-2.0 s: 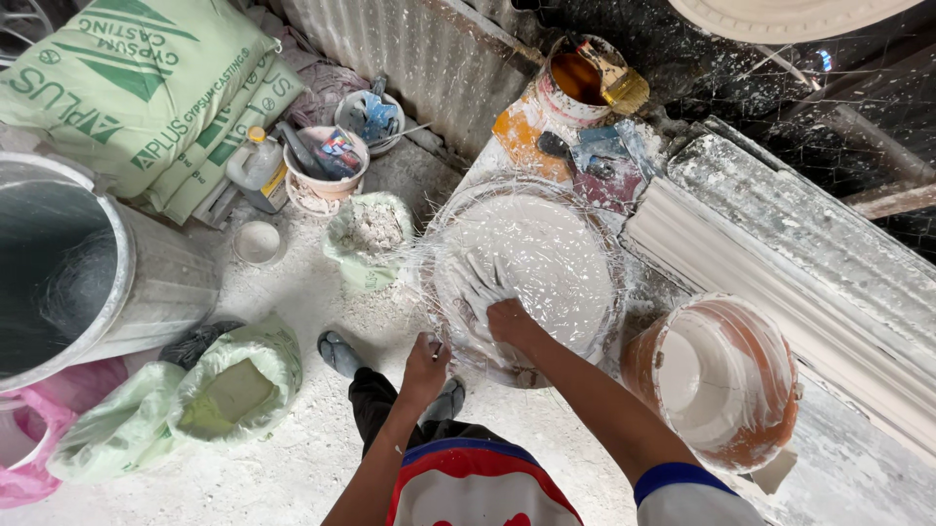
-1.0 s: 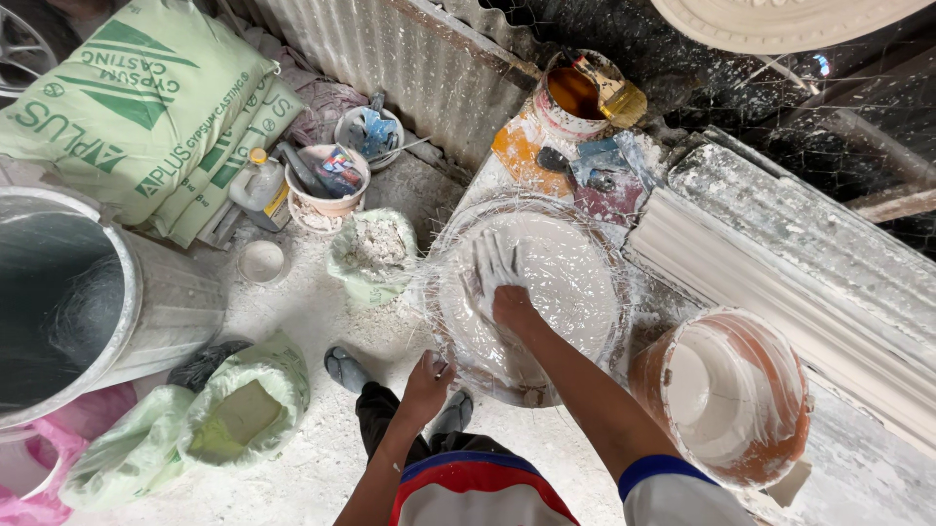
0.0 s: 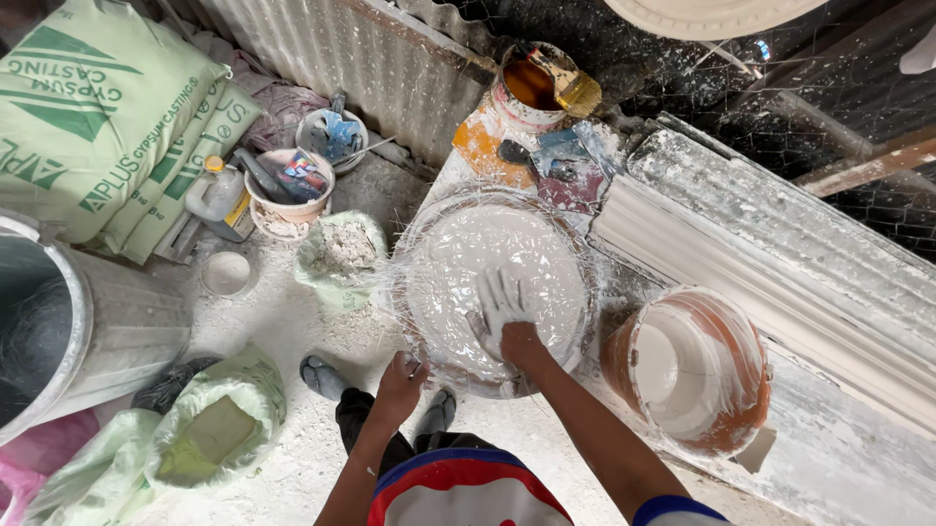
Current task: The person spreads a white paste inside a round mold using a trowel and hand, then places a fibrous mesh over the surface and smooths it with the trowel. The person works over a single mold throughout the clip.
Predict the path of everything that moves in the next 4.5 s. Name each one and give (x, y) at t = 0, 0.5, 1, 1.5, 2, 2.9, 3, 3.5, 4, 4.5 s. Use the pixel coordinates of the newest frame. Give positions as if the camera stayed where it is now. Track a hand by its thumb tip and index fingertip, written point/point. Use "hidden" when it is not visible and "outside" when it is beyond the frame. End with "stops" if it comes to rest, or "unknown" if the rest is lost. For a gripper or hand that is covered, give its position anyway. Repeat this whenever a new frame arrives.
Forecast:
left hand: (428, 364)/(412, 356) (427, 362)/(409, 354) (413, 359)/(408, 364) (401, 332)/(395, 341) (396, 348)/(387, 361) (420, 265)/(430, 257) (418, 261)/(426, 254) (413, 273)/(421, 268) (403, 244)/(409, 240) (423, 243)/(423, 240)
right hand: (471, 315)/(486, 269) (484, 326)/(481, 283) (473, 344)/(475, 301) (445, 349)/(434, 309) (430, 315)/(433, 276) (443, 259)/(440, 224) (440, 257)/(438, 230) (450, 283)/(448, 259) (430, 269)/(441, 226) (436, 266)/(458, 225)

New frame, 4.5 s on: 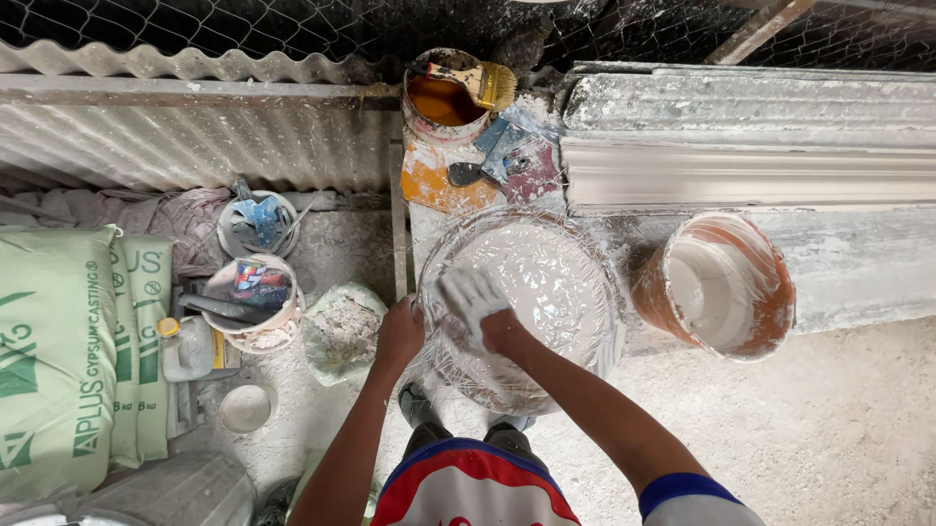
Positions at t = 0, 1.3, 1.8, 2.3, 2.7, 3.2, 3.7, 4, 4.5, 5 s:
round mold filled with white plaster: (521, 307) (516, 295) (534, 295) (534, 295) (534, 295) (534, 295) (534, 295) (534, 295) (540, 300) (541, 300)
trowel with purple and yellow handle: hidden hidden hidden (817, 310) (779, 283) (909, 394) (779, 443) (464, 397) (448, 352) (471, 325)
left hand: (419, 307)/(413, 300) (486, 165)/(476, 153) (640, 202)/(642, 177) (762, 398)/(758, 376) (752, 300)/(753, 277) (824, 418)/(823, 387) (667, 439)/(643, 404) (383, 394)/(376, 376) (440, 345)/(428, 342) (468, 328)/(460, 324)
right hand: (447, 324)/(445, 274) (532, 332)/(547, 294) (608, 360)/(610, 339) (777, 455)/(758, 427) (838, 496)/(811, 482) (843, 441)/(813, 430) (746, 407)/(718, 387) (635, 406)/(624, 382) (488, 406)/(502, 341) (537, 423)/(531, 359)

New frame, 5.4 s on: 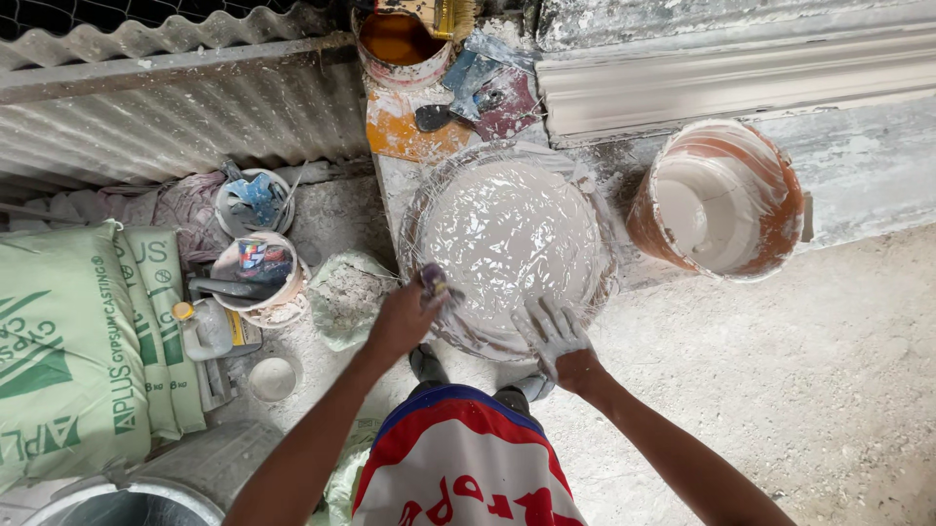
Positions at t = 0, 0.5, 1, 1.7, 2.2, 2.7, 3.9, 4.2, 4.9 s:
trowel with purple and yellow handle: (437, 288) (435, 271) (439, 290) (446, 311) (449, 306) (445, 301) (461, 313) (482, 336) (468, 321)
left hand: (447, 293)/(444, 288) (438, 276)/(435, 272) (448, 294)/(444, 290) (454, 314)/(450, 313) (460, 311)/(459, 303) (449, 298)/(448, 294) (464, 316)/(462, 306) (486, 332)/(484, 316) (471, 326)/(468, 311)
right hand: (542, 358)/(517, 314) (507, 368)/(499, 321) (508, 355)/(501, 304) (519, 348)/(496, 309) (553, 342)/(526, 304) (532, 339)/(505, 311) (523, 342)/(499, 308) (549, 334)/(516, 306) (534, 342)/(507, 312)

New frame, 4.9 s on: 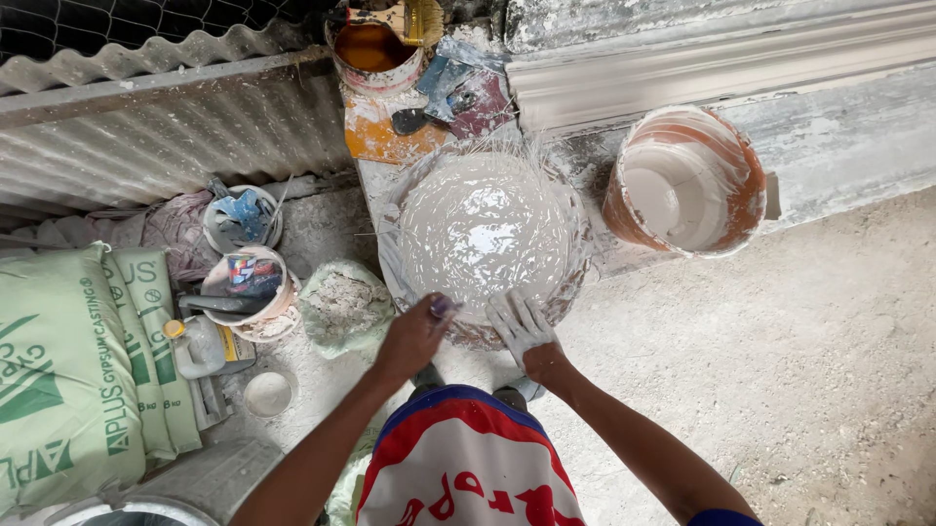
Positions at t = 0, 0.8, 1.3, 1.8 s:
right hand: (516, 332)/(487, 304) (548, 317)/(519, 297) (526, 348)/(506, 299) (541, 332)/(515, 297)

